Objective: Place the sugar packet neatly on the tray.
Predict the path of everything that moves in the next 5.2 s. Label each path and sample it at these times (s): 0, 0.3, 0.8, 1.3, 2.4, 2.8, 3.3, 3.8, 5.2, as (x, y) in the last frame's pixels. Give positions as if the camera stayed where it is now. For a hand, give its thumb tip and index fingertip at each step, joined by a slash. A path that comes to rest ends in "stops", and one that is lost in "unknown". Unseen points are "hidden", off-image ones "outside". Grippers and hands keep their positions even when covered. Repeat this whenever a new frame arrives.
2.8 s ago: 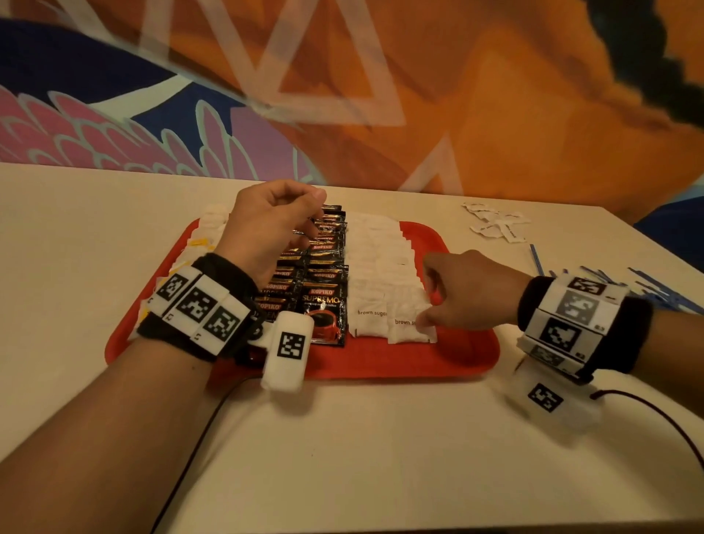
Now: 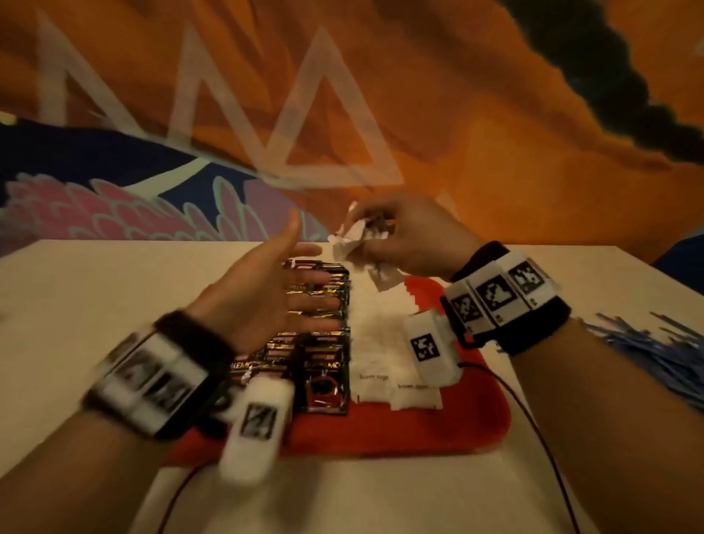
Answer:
bunch of white sugar packets: hidden (325, 275) (302, 273) (296, 272) (307, 279) (295, 275) (292, 275) (306, 283) (314, 282)
white sugar packet: hidden hidden hidden (336, 258) (346, 262) (365, 327) (369, 395) stops

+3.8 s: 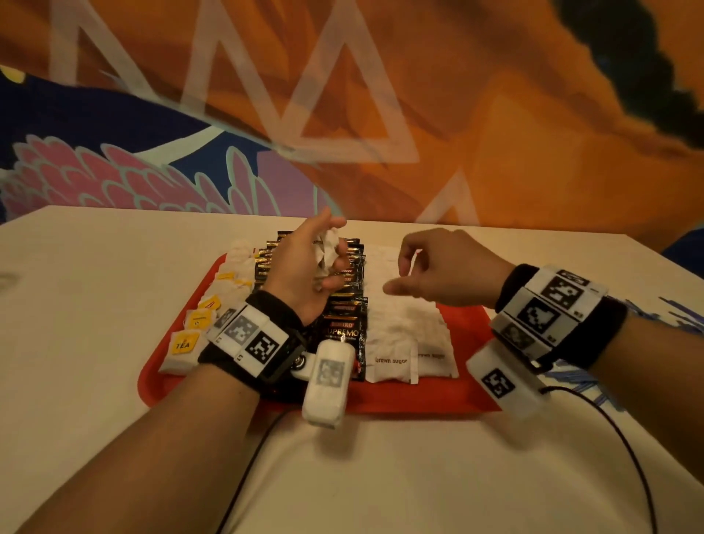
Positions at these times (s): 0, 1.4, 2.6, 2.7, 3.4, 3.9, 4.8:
bunch of white sugar packets: (327, 251) (337, 248) (330, 245) (332, 246) (327, 252) (331, 256) (348, 268)
white sugar packet: hidden (363, 239) (376, 250) (381, 253) (440, 365) (440, 370) hidden
left hand: (327, 212)/(344, 223) (361, 221)/(361, 234) (360, 224)/(361, 234) (365, 225)/(365, 239) (351, 219)/(353, 235) (348, 218)/(351, 233) (330, 203)/(364, 246)
right hand: (379, 287)/(402, 276) (364, 240)/(365, 218) (376, 247)/(376, 245) (379, 251)/(382, 249) (430, 356)/(436, 345) (425, 365)/(432, 339) (346, 247)/(353, 248)

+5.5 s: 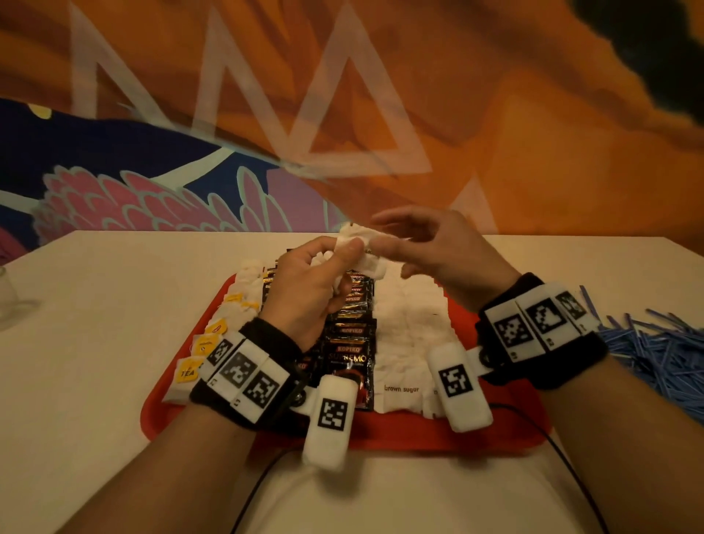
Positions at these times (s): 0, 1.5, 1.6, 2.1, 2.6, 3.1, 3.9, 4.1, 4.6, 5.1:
bunch of white sugar packets: (328, 268) (325, 313) (310, 329) (263, 375) (278, 383) (350, 401) (359, 402) (360, 397) (348, 426) (347, 427)
white sugar packet: (361, 249) (392, 323) (398, 359) (393, 401) (395, 406) stops
white sugar packet: hidden hidden hidden hidden hidden hidden (420, 374) (424, 383) (437, 431) (434, 452)
left hand: (357, 241)/(359, 250) (341, 259)/(352, 280) (328, 272)/(337, 291) (280, 314)/(295, 329) (273, 309)/(311, 346) (349, 325)/(381, 356) (418, 375)/(411, 390) (416, 392)/(408, 398) (405, 414)/(403, 401) (398, 401)/(402, 396)
right hand: (372, 237)/(373, 228) (400, 330)/(410, 335) (405, 364)/(415, 367) (399, 403)/(419, 371) (392, 397)/(383, 373) (357, 408)/(363, 398) (438, 359)/(452, 365) (433, 358)/(445, 359) (425, 432)/(435, 409) (449, 421)/(464, 418)

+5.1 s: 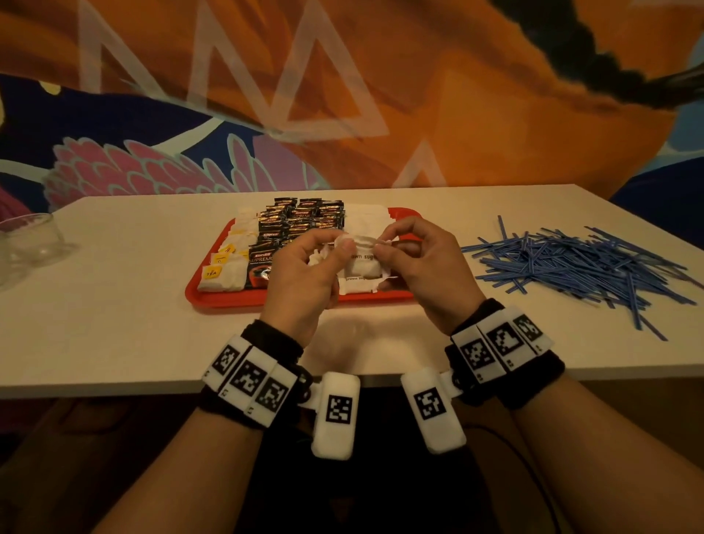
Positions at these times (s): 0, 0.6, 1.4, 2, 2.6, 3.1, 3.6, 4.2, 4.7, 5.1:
white sugar packet: (364, 257) (392, 260) (389, 281) (385, 264) stops
white sugar packet: hidden hidden hidden hidden (333, 218) (333, 226) (334, 231) (353, 271) stops
left hand: (347, 240)/(349, 238) (322, 237)/(327, 240) (325, 236)/(336, 245) (299, 207)/(341, 239) (320, 229)/(326, 231) (327, 228)/(331, 234) (321, 226)/(328, 237) (301, 230)/(309, 232) (294, 219)/(319, 234) (278, 198)/(330, 216)
right hand: (374, 248)/(380, 242) (390, 263)/(396, 253) (389, 286)/(380, 277) (332, 259)/(337, 252) (336, 246)/(345, 236) (341, 225)/(343, 222) (342, 245)/(346, 235) (358, 281)/(364, 269) (359, 286)/(349, 281) (312, 277)/(306, 251)

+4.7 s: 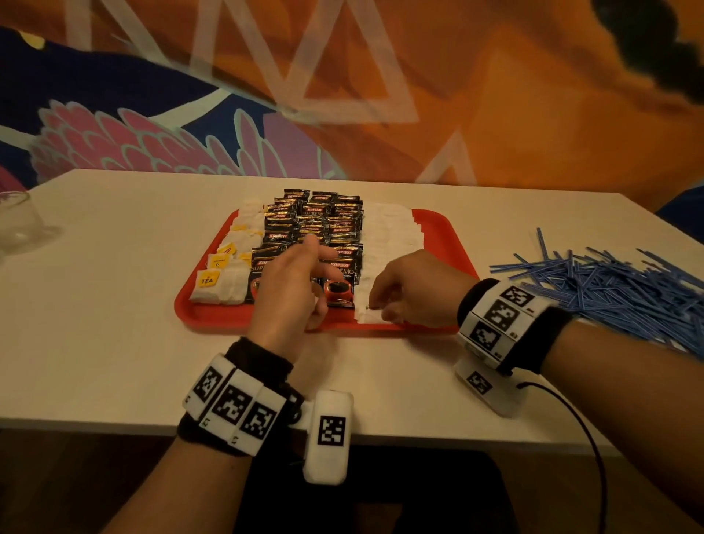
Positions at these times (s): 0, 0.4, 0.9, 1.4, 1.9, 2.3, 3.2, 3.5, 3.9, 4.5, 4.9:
white sugar packet: hidden hidden (360, 248) (366, 254) (380, 238) (379, 254) (387, 259) (413, 282) (417, 310) (419, 311) hidden
left hand: (309, 232)/(337, 251) (292, 209)/(353, 231) (355, 244)/(359, 241) (357, 229)/(360, 249) (385, 252)/(374, 246) (360, 237)/(368, 242) (383, 248)/(367, 245) (370, 251)/(364, 253) (362, 258)/(358, 262) (374, 259)/(370, 262) (547, 250)/(513, 232)
right hand: (379, 312)/(368, 305) (329, 316)/(323, 283) (359, 251)/(367, 235) (364, 256)/(372, 244) (378, 262)/(394, 257) (394, 250)/(408, 243) (392, 258)/(399, 255) (413, 286)/(423, 289) (416, 314)/(433, 292) (410, 309)/(404, 296) (552, 284)/(555, 266)

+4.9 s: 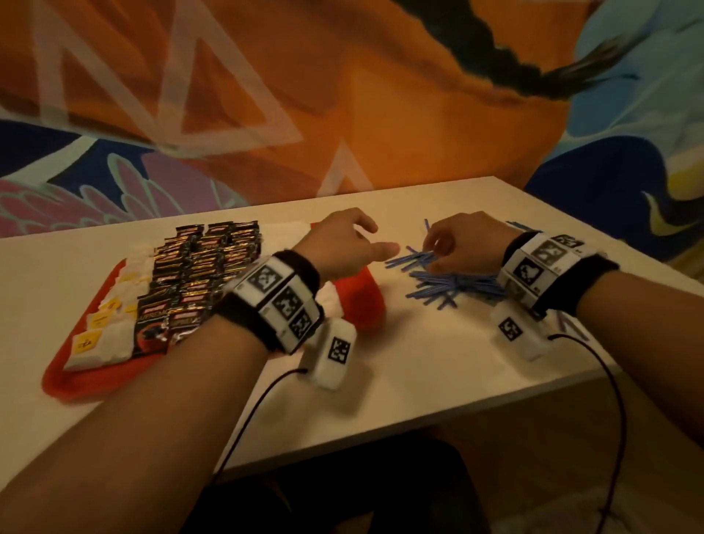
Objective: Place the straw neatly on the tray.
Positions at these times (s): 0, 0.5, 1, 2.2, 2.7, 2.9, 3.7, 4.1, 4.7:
bundle of blue straws: hidden (453, 267) (471, 267) (428, 244) (422, 243) (419, 243) (407, 242) (414, 240) (386, 203)
left hand: (402, 242)/(378, 231) (467, 305)/(444, 258) (473, 281)/(448, 263) (428, 243)/(431, 249) unknown
right hand: (423, 269)/(426, 252) (490, 284)/(484, 263) (490, 280)/(487, 262) (510, 280)/(505, 273) (512, 281)/(504, 272) (509, 277)/(504, 270) (435, 223)/(433, 219) (419, 176)/(423, 184) (399, 182)/(397, 203)

